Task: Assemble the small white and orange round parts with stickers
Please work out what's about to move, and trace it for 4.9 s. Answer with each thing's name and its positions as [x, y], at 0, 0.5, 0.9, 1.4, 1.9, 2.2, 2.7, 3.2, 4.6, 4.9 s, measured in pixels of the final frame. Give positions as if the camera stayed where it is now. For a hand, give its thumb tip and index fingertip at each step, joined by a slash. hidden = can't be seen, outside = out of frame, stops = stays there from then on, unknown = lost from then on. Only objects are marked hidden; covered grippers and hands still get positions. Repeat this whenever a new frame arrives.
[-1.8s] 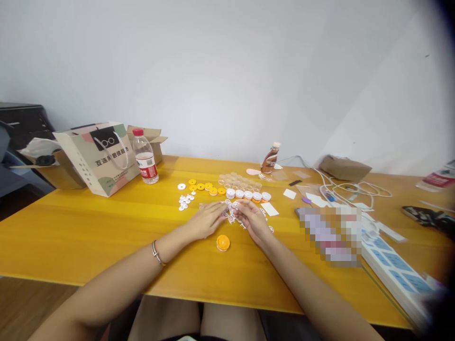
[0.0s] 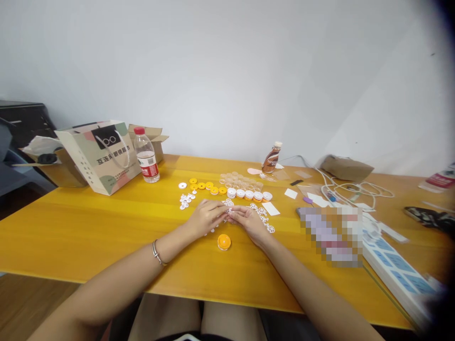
left hand: [226, 214]/[230, 209] [226, 216]/[229, 208] [226, 216]/[230, 210] [227, 215]/[231, 209] [227, 222]/[228, 217] [227, 223]/[229, 217] [224, 217]/[229, 213] [223, 211]/[227, 200] [227, 214]/[232, 209] [229, 217]/[231, 211]
right hand: [229, 213]/[228, 210] [230, 213]/[229, 209] [229, 213]/[230, 210] [231, 212]/[232, 209] [236, 206]/[238, 204] [237, 205]/[238, 205] [237, 206]/[236, 200] [234, 208]/[236, 204] [227, 216]/[226, 212] [225, 219]/[224, 214]

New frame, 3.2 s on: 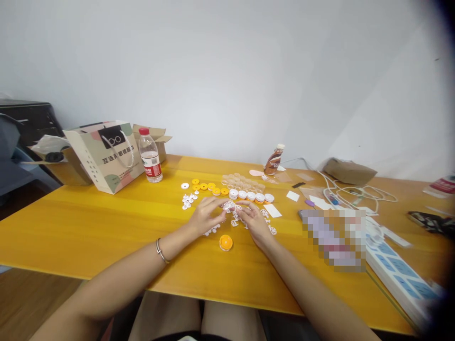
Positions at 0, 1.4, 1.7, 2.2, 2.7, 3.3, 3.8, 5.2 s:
small white gear assembly: [227, 207] [233, 213] [232, 214] [232, 215] [232, 215] [231, 214] [230, 213] [235, 213]
left hand: [225, 212]/[229, 200] [229, 215]/[234, 210] [230, 217]/[233, 212] [228, 216]/[232, 214] [229, 217]/[232, 213] [228, 216]/[233, 209] [228, 216]/[233, 208] [226, 247]/[226, 232]
right hand: [236, 208]/[238, 205] [229, 216]/[228, 213] [227, 220]/[226, 214] [229, 217]/[227, 210] [230, 216]/[227, 209] [231, 215]/[226, 208] [232, 213]/[228, 206] [237, 213]/[238, 210]

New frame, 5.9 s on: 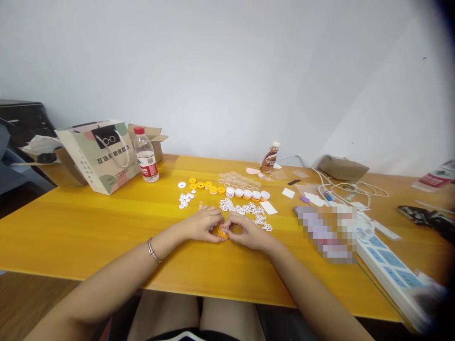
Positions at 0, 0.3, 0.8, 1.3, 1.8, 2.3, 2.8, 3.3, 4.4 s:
orange round base: [223, 233] [222, 232] [222, 222] [229, 211] [230, 210] [231, 210] [229, 211] [227, 215] [226, 214]
small white gear assembly: [224, 228] [224, 228] [222, 218] [229, 209] [230, 206] [229, 204] [228, 207] hidden hidden
clear plastic cap: hidden hidden hidden hidden [222, 176] [218, 174] [225, 200] [222, 208] [223, 207]
left hand: [224, 240]/[219, 229] [225, 242]/[219, 228] [224, 228]/[222, 218] [221, 203]/[220, 194] [223, 180]/[225, 175] [221, 180]/[220, 170] [224, 202]/[223, 195] [223, 211]/[219, 206] [223, 206]/[220, 203]
right hand: [226, 231]/[225, 232] [224, 232]/[226, 234] [228, 217]/[226, 208] [228, 215]/[227, 206] [228, 218]/[229, 207] [229, 215]/[227, 208] [226, 217]/[223, 211] [224, 220]/[219, 213] [221, 218]/[220, 219]

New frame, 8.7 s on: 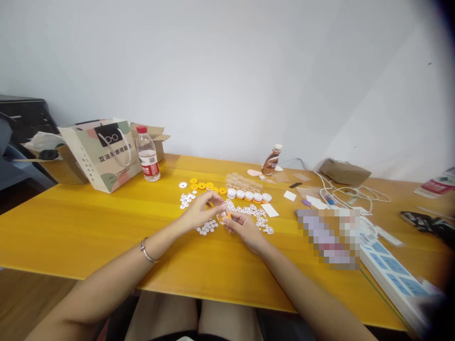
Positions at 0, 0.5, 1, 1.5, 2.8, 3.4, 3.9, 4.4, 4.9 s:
orange round base: [227, 217] [227, 218] [226, 220] [226, 219] [226, 223] [229, 223] [247, 201] [262, 197] [277, 194]
clear plastic cap: [223, 212] [224, 213] [223, 216] [222, 216] [221, 221] [225, 217] [250, 197] [265, 193] [279, 189]
left hand: [223, 208]/[222, 201] [222, 210]/[227, 200] [221, 212]/[223, 209] [221, 211]/[223, 202] [224, 214]/[230, 220] [226, 218]/[225, 215] [224, 216]/[225, 201] [214, 202]/[217, 196] [185, 182]/[190, 180]
right hand: [223, 219]/[221, 221] [222, 219]/[218, 217] [221, 223]/[216, 218] [222, 222]/[217, 217] [223, 225]/[218, 224] [223, 226]/[219, 221] [244, 204]/[248, 196] [290, 191]/[292, 192] [285, 186]/[291, 180]

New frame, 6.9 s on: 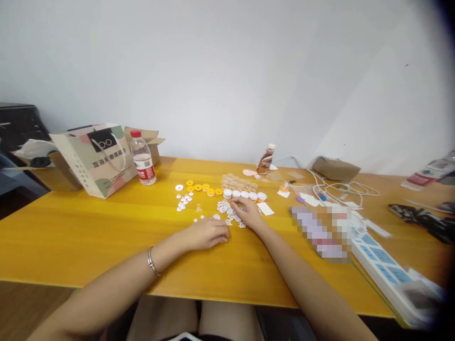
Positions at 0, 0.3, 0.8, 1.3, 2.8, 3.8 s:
large white disc with hole: [179, 188] [179, 188] [179, 188] [175, 190] [219, 234] [219, 234]
left hand: [226, 238]/[229, 243] [227, 240]/[227, 236] [173, 189]/[176, 186] [178, 188]/[174, 188] [196, 203]/[199, 205] [209, 213]/[209, 214]
right hand: [233, 203]/[229, 203] [232, 204]/[229, 203] [233, 204]/[230, 203] [233, 203]/[230, 203] [233, 204]/[234, 210] [227, 237]/[226, 223]

